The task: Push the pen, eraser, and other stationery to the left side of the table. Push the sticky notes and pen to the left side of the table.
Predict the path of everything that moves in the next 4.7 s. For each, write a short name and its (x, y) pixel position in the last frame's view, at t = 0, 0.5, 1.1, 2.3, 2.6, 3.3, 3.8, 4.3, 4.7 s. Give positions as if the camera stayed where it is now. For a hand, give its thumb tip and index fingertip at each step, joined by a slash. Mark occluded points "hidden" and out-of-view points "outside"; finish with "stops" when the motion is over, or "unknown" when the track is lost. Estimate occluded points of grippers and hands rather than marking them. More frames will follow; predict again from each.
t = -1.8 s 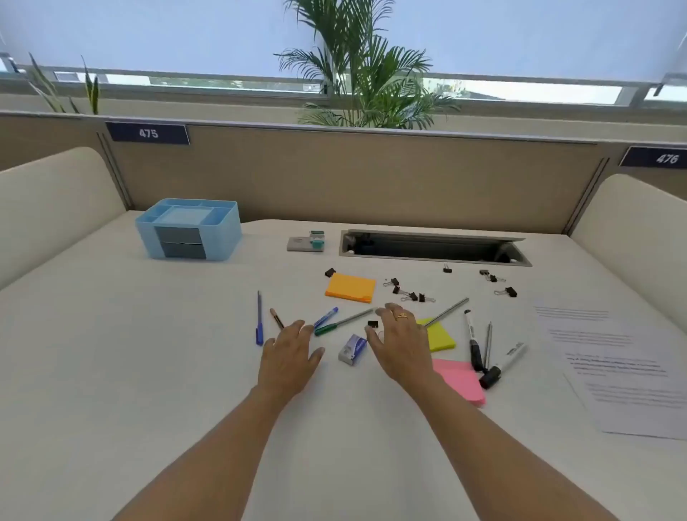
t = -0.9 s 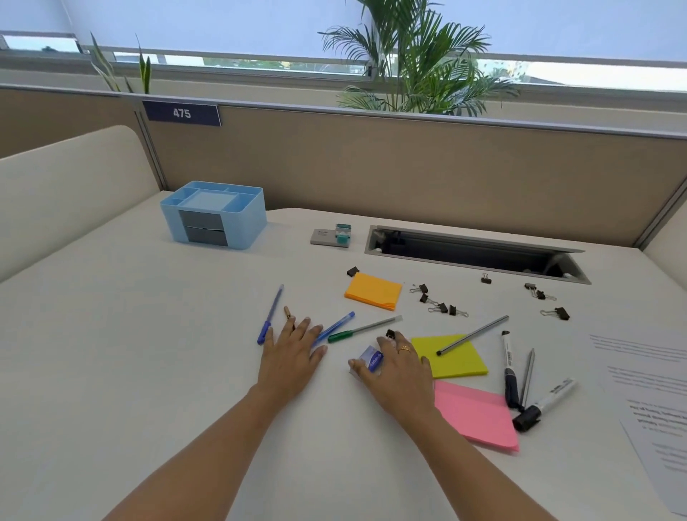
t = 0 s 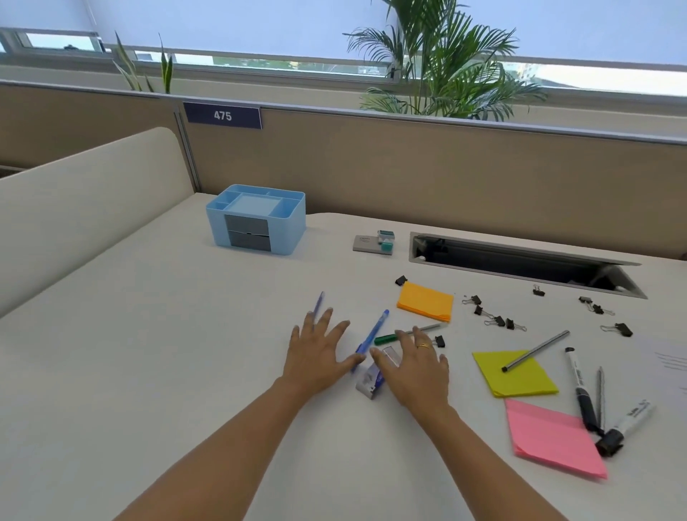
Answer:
ballpoint pen with dark blue cap: (317, 309) (313, 314) (177, 316) (87, 327) stops
translucent blue pen: (371, 335) (363, 335) (217, 328) (144, 310) stops
green-capped pen: (407, 333) (396, 329) (244, 312) (176, 301) stops
eraser in blue and clear case: (371, 379) (354, 383) (203, 373) (136, 363) (118, 367) stops
yellow sticky note pad: (515, 373) (515, 373) (515, 373) (515, 373) (515, 373) (487, 366) (385, 353) (390, 358) (357, 375)
pink sticky note pad: (554, 438) (554, 438) (554, 438) (554, 438) (554, 438) (552, 435) (461, 392) (440, 409) (410, 398)
orange sticky note pad: (425, 302) (425, 302) (425, 302) (425, 302) (425, 302) (425, 302) (425, 302) (386, 288) (351, 304)
long silver pen: (536, 351) (536, 351) (536, 351) (536, 351) (536, 351) (515, 341) (403, 323) (404, 323) (372, 332)
black binder clip: (438, 342) (438, 342) (438, 342) (438, 342) (438, 342) (438, 342) (395, 317) (394, 318) (365, 329)
left hand: (364, 353)/(346, 318) (342, 347)/(347, 324) (183, 346)/(199, 329) (126, 335)/(126, 324) (243, 358)/(248, 342) (340, 361)/(338, 332) (370, 340)/(356, 317) (399, 320)/(398, 297) (363, 337)/(362, 314)
right hand: (376, 345)/(399, 325) (354, 347)/(375, 323) (205, 334)/(219, 316) (158, 334)/(181, 315) (263, 350)/(279, 331) (455, 363)/(483, 348) (386, 355)/(394, 332) (401, 348)/(420, 324) (367, 347)/(370, 318)

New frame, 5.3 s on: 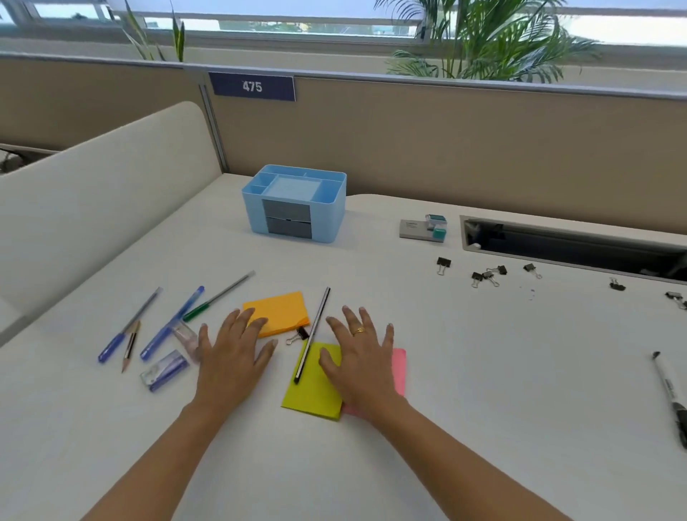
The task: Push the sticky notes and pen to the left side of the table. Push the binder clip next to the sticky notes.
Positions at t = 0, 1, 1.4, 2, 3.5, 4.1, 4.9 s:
translucent blue pen: (173, 322) (183, 311) (170, 320) (161, 320) stops
green-capped pen: (219, 297) (203, 288) (202, 281) (204, 287) stops
eraser in blue and clear case: (164, 371) (147, 381) (139, 385) stops
yellow sticky note pad: (316, 380) (230, 360) (224, 364) (194, 364) stops
pink sticky note pad: (386, 376) (283, 340) (251, 349) (277, 336) (253, 336) (257, 338) (242, 329)
orange sticky note pad: (277, 314) (243, 286) stops
long silver pen: (312, 334) (251, 309) (252, 306) (232, 310) stops
black binder clip: (301, 334) (234, 307) stops
bunch of black binder clips: (488, 274) (488, 274) (488, 274) (485, 274) (307, 301) (282, 314) (270, 311)
left hand: (276, 337)/(260, 337) (211, 335)/(195, 310) (230, 326)/(212, 316) (369, 320)/(354, 293) (278, 344)/(276, 327) (258, 340)/(248, 316) (287, 346)/(282, 341)
right hand: (326, 350)/(328, 311) (228, 327)/(254, 297) (238, 326)/(257, 296) (457, 293)/(472, 277) (307, 301)/(311, 287) (291, 322)/(298, 304) (302, 337)/(319, 314)

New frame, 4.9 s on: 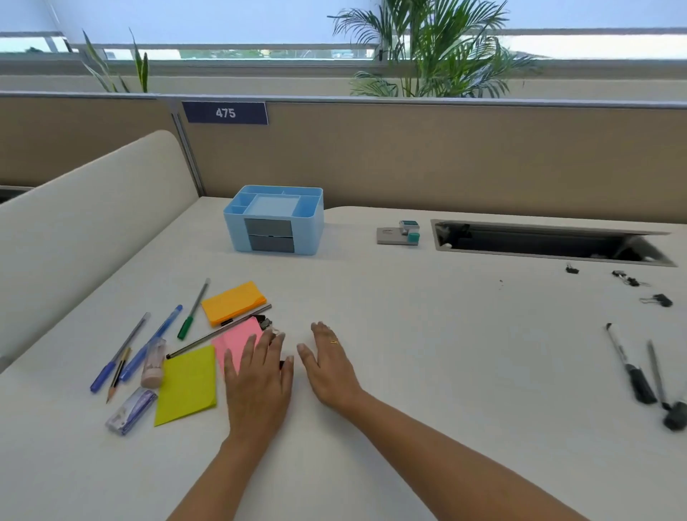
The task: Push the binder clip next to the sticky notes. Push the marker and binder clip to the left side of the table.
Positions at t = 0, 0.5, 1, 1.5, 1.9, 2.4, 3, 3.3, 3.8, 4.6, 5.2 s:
bunch of black binder clips: (265, 323) (271, 341) stops
small group of black binder clips: (635, 285) (635, 285) (635, 285) (635, 285) (654, 287) (624, 290) (601, 299) (590, 293) (598, 322) (427, 335) hidden
bunch of two black-capped markers and a pen: (655, 378) (655, 378) (650, 365) (551, 350) (570, 356) (561, 347) (564, 344) (564, 344) (535, 351) (372, 356) (282, 352)
left hand: (286, 353)/(280, 350) (476, 391)/(440, 347) (545, 378)/(505, 340) (563, 350)/(527, 319) (596, 368)/(564, 336) (581, 355)/(547, 327) (584, 354)/(547, 324) (580, 352)/(546, 323) (553, 355)/(532, 330) (384, 362)/(383, 335) (206, 346)/(185, 322)
right hand: (300, 344)/(313, 321) (494, 372)/(498, 351) (612, 364)/(637, 352) (546, 332)/(534, 313) (606, 290)/(613, 275) (586, 303)/(591, 287) (577, 270)/(589, 261) (550, 278)/(545, 269) (558, 299)/(534, 299) (403, 336)/(408, 323) (280, 332)/(307, 312)

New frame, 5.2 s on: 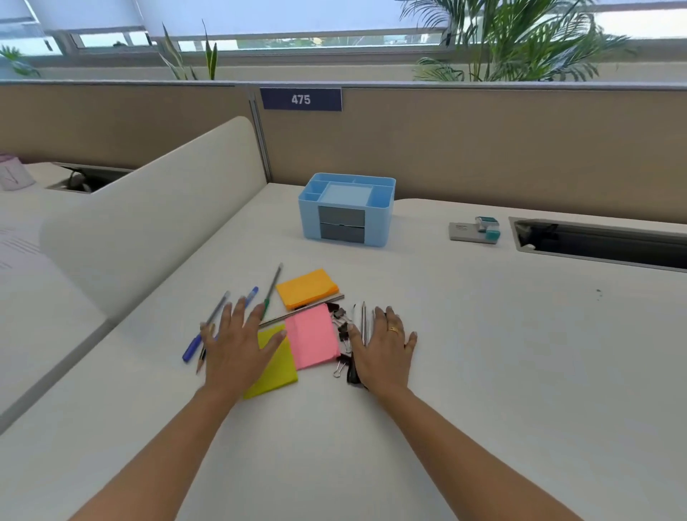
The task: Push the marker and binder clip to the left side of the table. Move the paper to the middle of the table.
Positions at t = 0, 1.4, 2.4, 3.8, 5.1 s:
translucent blue pen: (247, 300) (220, 298) hidden hidden hidden
yellow sticky note pad: (273, 363) (264, 353) (237, 344) stops
pink sticky note pad: (313, 336) (291, 327) (281, 325) stops
bunch of black binder clips: (340, 328) (322, 324) (328, 326) stops
bunch of two black-capped markers and a pen: (359, 344) (302, 353) stops
printed white paper: outside outside outside outside (624, 367)
left hand: (285, 330)/(261, 304) (265, 323)/(254, 301) (525, 391)/(508, 356) outside (622, 380)/(598, 355)
right hand: (354, 323)/(379, 305) (306, 333)/(326, 307) (554, 389)/(558, 357) outside outside

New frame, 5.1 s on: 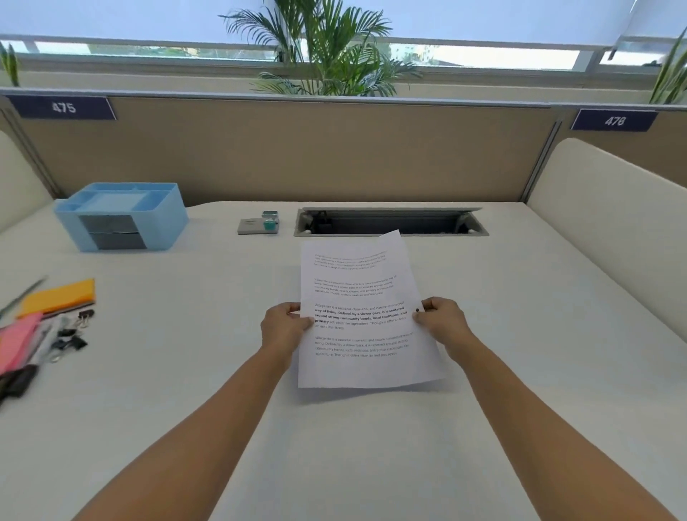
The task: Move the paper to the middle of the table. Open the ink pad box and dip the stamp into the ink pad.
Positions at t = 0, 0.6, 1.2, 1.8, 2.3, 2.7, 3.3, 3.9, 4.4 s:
printed white paper: (361, 314) (285, 328) (287, 331) (295, 333) (297, 340) stops
teal and metal stamp: (269, 220) (269, 220) (269, 220) (269, 220) (269, 220) (269, 220) (268, 220) (279, 215) (287, 214)
left hand: (312, 320)/(305, 306) (215, 336)/(210, 305) (207, 336)/(220, 313) (204, 336)/(217, 314) (204, 295)/(210, 277) (219, 242)/(218, 232) (241, 233)/(236, 213) (243, 234)/(241, 213) (239, 215)/(242, 208)
right hand: (416, 314)/(413, 312) (324, 329)/(336, 313) (316, 335)/(323, 322) (319, 334)/(325, 322) (289, 286)/(295, 280) (256, 233)/(267, 230) (259, 223)/(277, 223) (273, 216)/(287, 224) (280, 214)/(292, 226)

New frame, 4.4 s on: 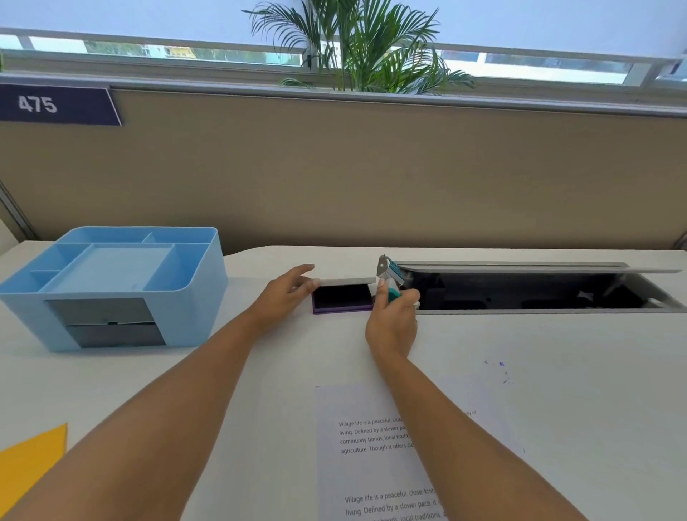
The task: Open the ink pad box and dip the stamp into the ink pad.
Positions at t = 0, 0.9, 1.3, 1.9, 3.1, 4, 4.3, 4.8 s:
ink pad box with grey lid: (342, 297) (333, 295) (325, 298) stops
teal and metal stamp: (392, 277) (380, 278) (372, 281) (337, 272) (330, 281) stops
left hand: (317, 279)/(315, 264) (300, 295)/(291, 276) (295, 304)/(281, 283) (325, 313)/(284, 276) (314, 308)/(290, 281) (322, 313)/(292, 270) (323, 314)/(291, 266) (330, 323)/(307, 278)
right hand: (385, 280)/(398, 296) (375, 279)/(388, 295) (368, 279)/(378, 294) (329, 260)/(350, 267) (319, 270)/(335, 262) (325, 272)/(337, 270) (323, 271)/(336, 268) (323, 270)/(336, 264)

